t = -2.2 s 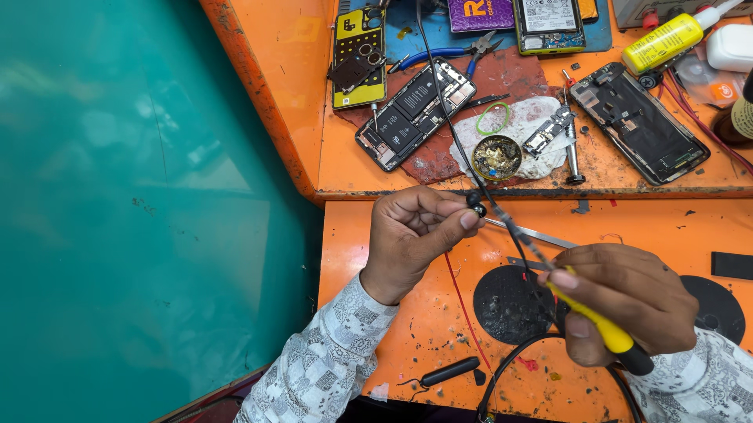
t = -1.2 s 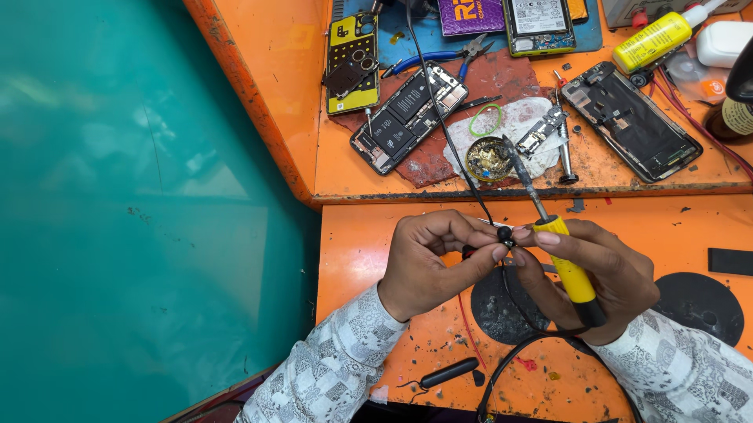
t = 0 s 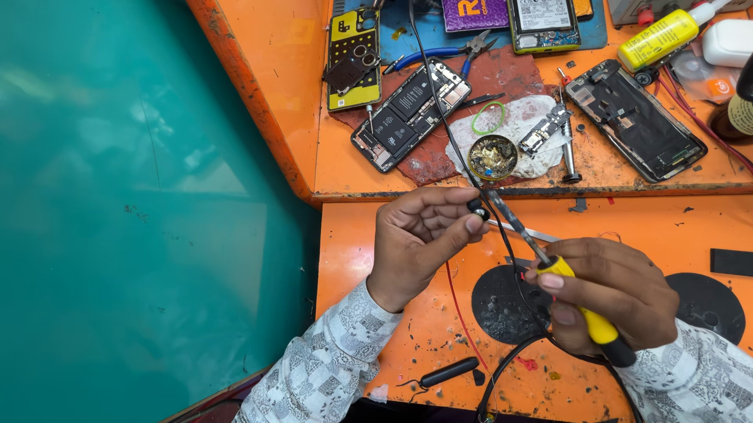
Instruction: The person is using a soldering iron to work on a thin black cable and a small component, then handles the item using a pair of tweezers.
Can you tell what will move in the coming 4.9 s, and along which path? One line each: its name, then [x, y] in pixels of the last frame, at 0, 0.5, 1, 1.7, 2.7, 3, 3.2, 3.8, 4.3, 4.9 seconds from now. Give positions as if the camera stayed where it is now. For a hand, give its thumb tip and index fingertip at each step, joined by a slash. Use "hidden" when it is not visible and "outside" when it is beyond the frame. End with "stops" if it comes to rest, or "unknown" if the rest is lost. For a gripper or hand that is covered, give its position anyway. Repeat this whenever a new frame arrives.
left hand: [472, 224]/[473, 195] [467, 221]/[465, 191] [466, 221]/[465, 190] [466, 220]/[464, 190] [466, 222]/[465, 195] [467, 223]/[466, 194] [466, 223]/[464, 195] [453, 215]/[462, 194] [457, 215]/[458, 202] [453, 214]/[454, 201]
right hand: [548, 290]/[554, 267] [561, 296]/[556, 280] [556, 298]/[551, 280] [559, 287]/[541, 277] [567, 293]/[548, 278] [564, 293]/[548, 281] [564, 294]/[548, 279] [567, 290]/[552, 277] [574, 286]/[561, 271] [566, 290]/[549, 277]

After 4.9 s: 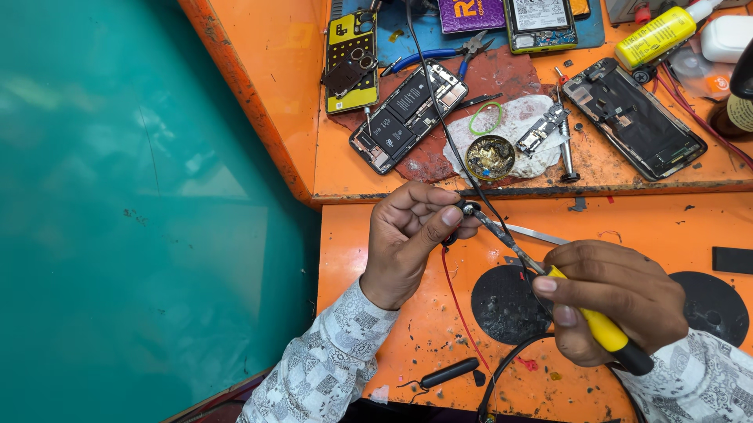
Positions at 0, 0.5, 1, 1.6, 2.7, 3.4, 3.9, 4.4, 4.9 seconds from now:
yellow-handled soldering iron: [571, 291] [573, 290] [572, 293] [578, 276] [564, 249] [583, 227] [567, 233] [578, 224] [580, 224]
black earbud with thin red wire: [467, 209] [463, 209] [464, 212] [469, 217] [507, 256] hidden hidden hidden [448, 217]
left hand: [450, 214]/[451, 201] [458, 222]/[451, 201] [460, 223]/[452, 203] [463, 228]/[458, 206] [494, 269]/[503, 249] [343, 325]/[335, 291] [312, 328]/[302, 300] [387, 306]/[381, 282] [440, 218]/[436, 206]
right hand: [564, 289]/[545, 276] [561, 288]/[550, 269] [562, 295]/[549, 276] [566, 294]/[573, 267] [527, 269]/[549, 255] [547, 242]/[574, 231] [538, 251]/[555, 239] [544, 246]/[568, 226] [548, 247]/[572, 227]

